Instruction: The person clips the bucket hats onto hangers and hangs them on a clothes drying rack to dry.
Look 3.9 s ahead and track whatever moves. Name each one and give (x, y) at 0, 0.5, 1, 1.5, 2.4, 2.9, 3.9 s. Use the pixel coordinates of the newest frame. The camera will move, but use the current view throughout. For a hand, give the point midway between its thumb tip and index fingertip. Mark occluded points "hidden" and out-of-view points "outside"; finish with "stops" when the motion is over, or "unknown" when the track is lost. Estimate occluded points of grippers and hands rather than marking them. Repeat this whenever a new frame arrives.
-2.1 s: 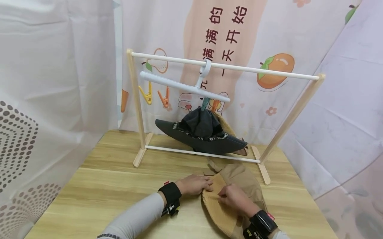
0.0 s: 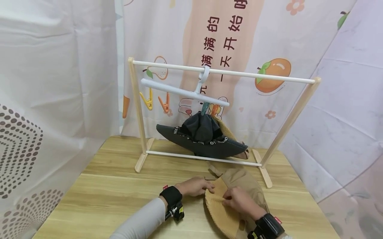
tan straw bucket hat: (232, 204) (229, 208) (227, 210) (225, 211) (223, 209) (222, 208) (221, 204)
left hand: (213, 192) (213, 190) (214, 186) (213, 182) (215, 177) (215, 176) (215, 173)
right hand: (226, 204) (225, 202) (223, 202) (223, 198) (223, 194) (223, 192) (221, 189)

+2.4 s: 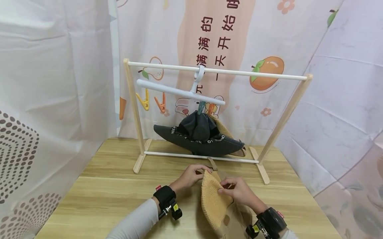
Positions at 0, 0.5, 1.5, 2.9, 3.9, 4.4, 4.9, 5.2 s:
tan straw bucket hat: (221, 206) (221, 205) (219, 201) (215, 192) (204, 183) (194, 176) (187, 172) (183, 167)
left hand: (213, 175) (213, 174) (213, 171) (208, 159) (194, 151) (185, 147) (179, 144) (176, 139)
right hand: (222, 192) (221, 190) (220, 186) (215, 178) (208, 164) (207, 160) (202, 166) (198, 161)

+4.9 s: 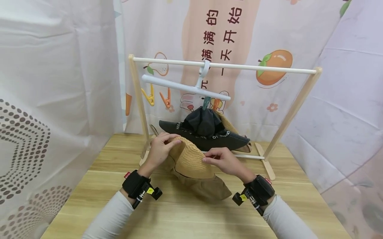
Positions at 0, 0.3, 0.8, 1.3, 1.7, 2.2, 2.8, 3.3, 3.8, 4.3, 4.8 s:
tan straw bucket hat: (192, 167) (188, 163) (187, 156) (183, 151) (182, 147) (181, 142) (180, 136) (178, 135) (181, 135) (184, 139) (193, 138)
light blue hanger with colored clips: (187, 88) (187, 88) (187, 88) (187, 88) (187, 88) (187, 88) (187, 88) (186, 88) (186, 90) (191, 91) (203, 91)
left hand: (184, 139) (181, 135) (178, 130) (172, 124) (170, 120) (168, 114) (166, 111) (167, 112) (170, 109) (175, 109) (187, 109)
right hand: (206, 161) (203, 157) (198, 149) (191, 138) (185, 130) (181, 117) (168, 100) (165, 101) (170, 102) (176, 106) (188, 105)

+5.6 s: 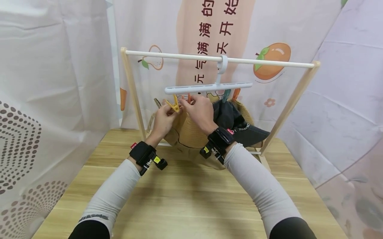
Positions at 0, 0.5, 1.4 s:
left hand: (183, 109) (184, 112) (178, 118)
right hand: (187, 103) (189, 107) (197, 115)

